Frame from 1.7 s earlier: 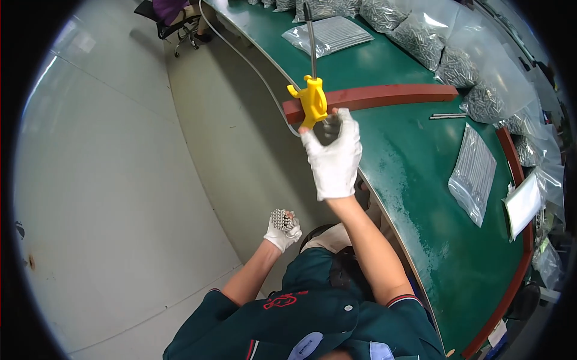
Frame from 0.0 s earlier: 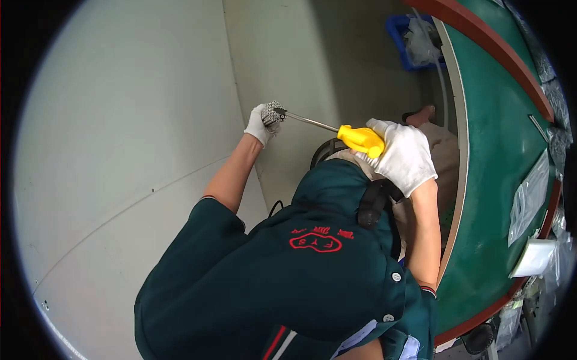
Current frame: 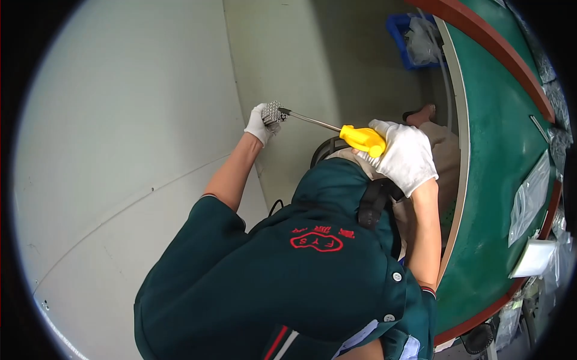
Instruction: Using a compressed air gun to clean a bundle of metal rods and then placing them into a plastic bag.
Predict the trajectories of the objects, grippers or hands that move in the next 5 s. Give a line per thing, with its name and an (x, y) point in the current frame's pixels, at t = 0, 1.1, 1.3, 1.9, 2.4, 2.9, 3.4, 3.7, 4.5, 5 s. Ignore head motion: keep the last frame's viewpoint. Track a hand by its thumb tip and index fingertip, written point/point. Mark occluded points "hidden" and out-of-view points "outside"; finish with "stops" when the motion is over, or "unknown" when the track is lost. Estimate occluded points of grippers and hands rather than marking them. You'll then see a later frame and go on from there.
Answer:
bundle of metal rods: (272, 112) (271, 114) (273, 114) (279, 114) (284, 110) (270, 110) (273, 110) stops
left hand: (262, 103)/(263, 108) (257, 98)/(264, 102) (257, 98)/(264, 102) (263, 96)/(269, 101) (269, 93)/(276, 97) (254, 96)/(263, 99) (258, 95)/(265, 99) (259, 95)/(268, 99) (265, 91)/(267, 94) (262, 93)/(277, 97)
right hand: (353, 152)/(372, 134) (354, 151)/(379, 148) (353, 148)/(378, 147) (353, 146)/(378, 148) (359, 150)/(384, 152) (354, 152)/(380, 157) (354, 154)/(378, 157) (352, 158)/(377, 160) stops

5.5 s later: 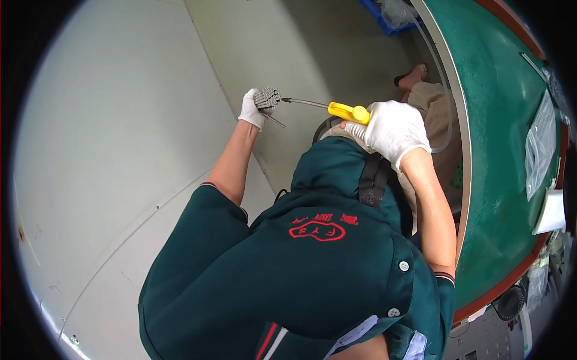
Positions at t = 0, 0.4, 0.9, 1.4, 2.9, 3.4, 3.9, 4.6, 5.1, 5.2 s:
left hand: (252, 89)/(267, 89) (254, 88)/(266, 88) (260, 86)/(269, 87) stops

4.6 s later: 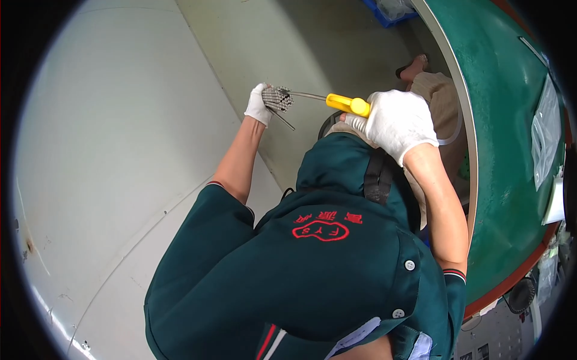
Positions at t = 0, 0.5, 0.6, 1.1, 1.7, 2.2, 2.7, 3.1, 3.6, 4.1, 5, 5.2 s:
yellow air gun: (351, 106) (346, 113) (346, 112) (345, 107) (348, 112) (347, 112) (342, 114) (347, 112) (477, 87) hidden outside outside
bundle of metal rods: (277, 98) (273, 98) (273, 98) (274, 98) (272, 95) (275, 95) (272, 95) (271, 93) (287, 98) (309, 92) (308, 79) (337, 82)
left hand: (262, 83)/(269, 85) (259, 84)/(266, 86) (260, 84)/(267, 86) (262, 83)/(269, 85) (257, 83)/(267, 83) (261, 82)/(270, 84) (258, 84)/(267, 84) (257, 82)/(267, 82) (274, 80)/(284, 83) (302, 71)/(305, 79) (304, 69)/(318, 75) (326, 66)/(353, 68)
right hand: (341, 121)/(374, 117) (338, 129)/(369, 122) (337, 128)/(369, 121) (337, 122)/(369, 116) (342, 128)/(371, 124) (339, 127)/(371, 121) (333, 132)/(366, 125) (337, 128)/(369, 121) (437, 64)/(458, 43) unknown

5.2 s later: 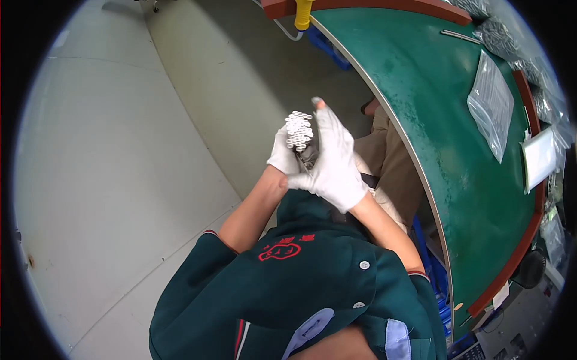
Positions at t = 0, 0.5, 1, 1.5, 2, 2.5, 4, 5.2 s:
bundle of metal rods: (299, 132) (313, 145) (304, 164) (309, 154) (311, 148) (373, 203) (482, 161) (487, 138)
left hand: (289, 120)/(310, 118) (299, 133)/(309, 133) (288, 132)/(292, 139) (294, 134)/(300, 137) (297, 134)/(305, 135) (348, 129)/(359, 137) (442, 166)/(452, 127) (477, 157)/(490, 146)
right hand: (286, 180)/(320, 103) (290, 157)/(302, 132) (285, 172)/(293, 154) (287, 163)/(295, 143) (288, 158)/(297, 139) (343, 200)/(369, 173) (517, 150)/(519, 153) (469, 145)/(488, 106)

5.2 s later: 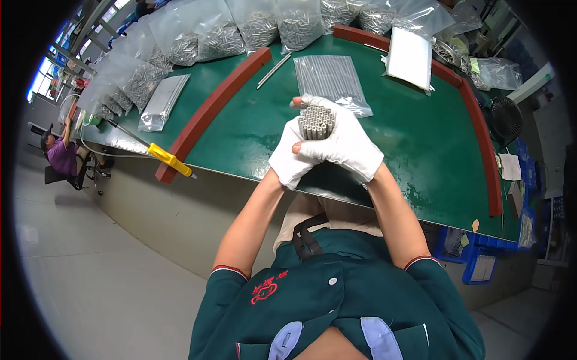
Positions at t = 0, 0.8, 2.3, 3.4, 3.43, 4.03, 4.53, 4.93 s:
bundle of metal rods: (316, 126) (324, 124) (324, 120) (327, 122) stops
left hand: (329, 142)/(330, 123) (337, 150)/(334, 128) (337, 147)/(337, 129) (337, 147)/(338, 134) (336, 147)/(337, 134) (337, 147)/(338, 133) stops
right hand: (295, 153)/(295, 109) (299, 142)/(300, 125) (312, 122)/(304, 113) (312, 125)/(308, 114) (311, 124)/(309, 114) (311, 124)/(310, 115) (309, 127)/(310, 114) (314, 124)/(313, 113)

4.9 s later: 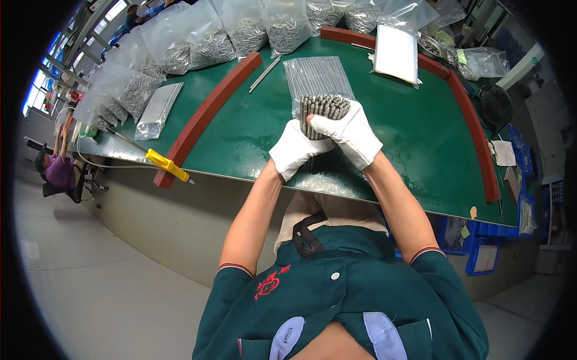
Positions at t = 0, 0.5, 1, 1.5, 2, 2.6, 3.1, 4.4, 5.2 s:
bundle of metal rods: (321, 118) (322, 117) (321, 118) (321, 116) (319, 117) (316, 116) (313, 124) (256, 242) (255, 252)
left hand: (332, 141)/(332, 127) (333, 141)/(333, 126) (332, 144)/(332, 129) (334, 141)/(333, 124) (331, 144)/(330, 128) (332, 145)/(329, 119) (327, 148)/(325, 126) (242, 238)/(252, 230) (251, 238)/(255, 238)
right hand: (306, 121)/(304, 111) (306, 120)/(303, 110) (305, 120)/(303, 113) (296, 120)/(300, 112) (294, 118)/(299, 113) (292, 118)/(298, 114) (288, 140)/(292, 111) (241, 254)/(235, 241) (244, 264)/(209, 217)

